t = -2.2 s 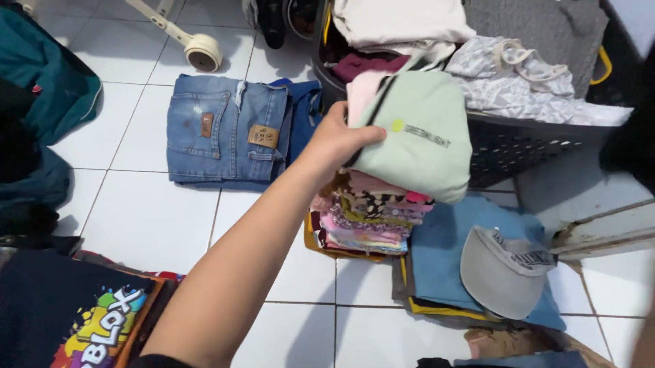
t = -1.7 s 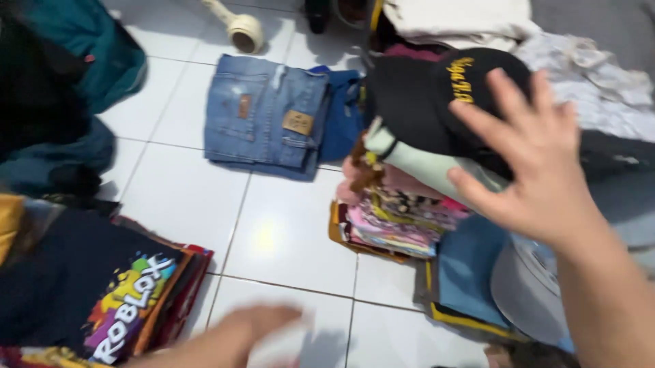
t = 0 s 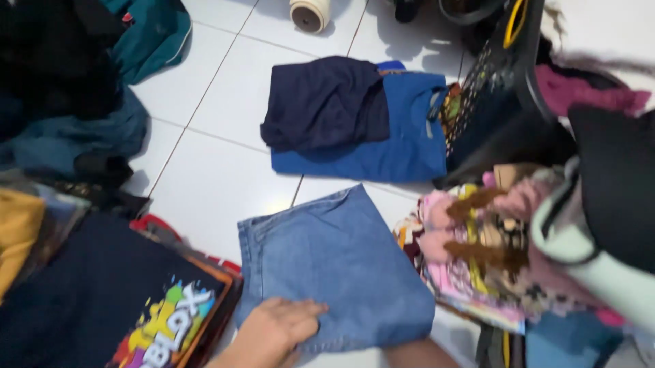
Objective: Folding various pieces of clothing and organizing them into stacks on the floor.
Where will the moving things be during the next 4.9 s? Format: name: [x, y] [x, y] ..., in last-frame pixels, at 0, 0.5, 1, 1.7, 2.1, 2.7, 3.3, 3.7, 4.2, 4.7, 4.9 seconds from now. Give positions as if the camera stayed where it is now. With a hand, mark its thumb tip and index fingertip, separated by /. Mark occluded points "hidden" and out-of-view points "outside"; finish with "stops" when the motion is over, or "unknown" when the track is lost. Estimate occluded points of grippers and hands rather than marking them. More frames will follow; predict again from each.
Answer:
folded blue jeans: [333, 271] [318, 232] stops
navy shorts: [325, 102] [325, 102] [323, 109] [349, 324] outside outside outside [334, 341] [350, 341] stops
light blue shirt with dark folded garments: [573, 339] [573, 339] [573, 339] [573, 339] [573, 339] [573, 339] [573, 339] [573, 339] [573, 339] [621, 362] [616, 353]
left hand: [298, 344]/[306, 332] [324, 220]/[324, 206] [330, 149]/[336, 142] [197, 338]/[187, 329] outside unknown

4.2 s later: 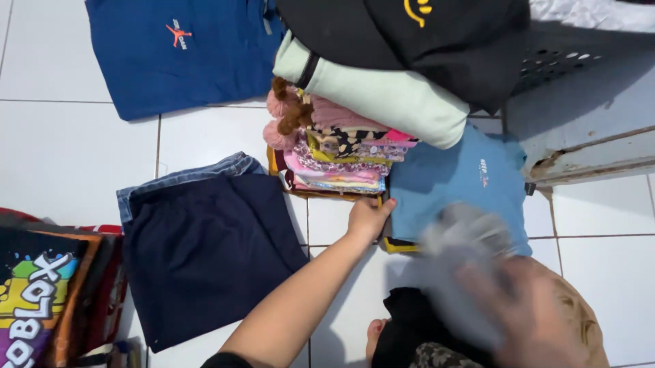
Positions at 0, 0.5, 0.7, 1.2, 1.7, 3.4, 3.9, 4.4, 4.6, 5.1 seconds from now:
folded blue jeans: [189, 178] [189, 178] [189, 178] [189, 178] [189, 178] outside [556, 194] [547, 192] hidden hidden
navy shorts: [213, 256] [213, 256] [213, 256] [213, 256] [213, 256] [632, 209] [515, 204] [503, 206] [455, 291] [455, 291]
gray New York cap: [461, 271] [382, 305] stops
light blue shirt with dark folded garments: [461, 184] [470, 194] [470, 190] [471, 188] [474, 187] hidden hidden [624, 173] [512, 197] [505, 200]
left hand: [394, 202]/[380, 211] [421, 201]/[411, 203] [422, 207]/[407, 196] [404, 211]/[393, 202] [401, 216]/[391, 205] [556, 128]/[579, 89] [460, 195]/[428, 171] [432, 207]/[397, 175] [429, 225]/[411, 191] [474, 189]/[453, 183]
right hand: [501, 322]/[469, 266] [410, 256]/[436, 195] [418, 228]/[437, 185] [431, 213]/[431, 192] [428, 212]/[422, 192] unknown

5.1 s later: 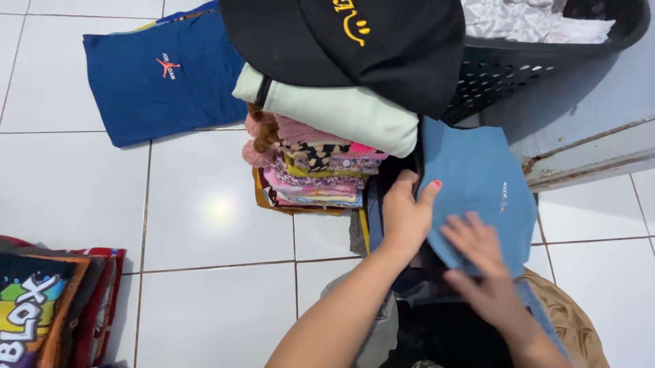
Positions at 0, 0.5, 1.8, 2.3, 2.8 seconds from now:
light blue shirt with dark folded garments: [476, 194] [477, 204] hidden [460, 163] [460, 163]
shirt stack topped by blue Jordan shirt: [166, 77] [166, 77] [184, 78] [155, 157] [159, 170]
left hand: [435, 183]/[418, 179] [424, 194]/[401, 183] [126, 106]/[124, 124] [213, 241]/[220, 257] [148, 218]/[121, 222]
right hand: [454, 262]/[451, 226] [543, 207]/[534, 198] unknown

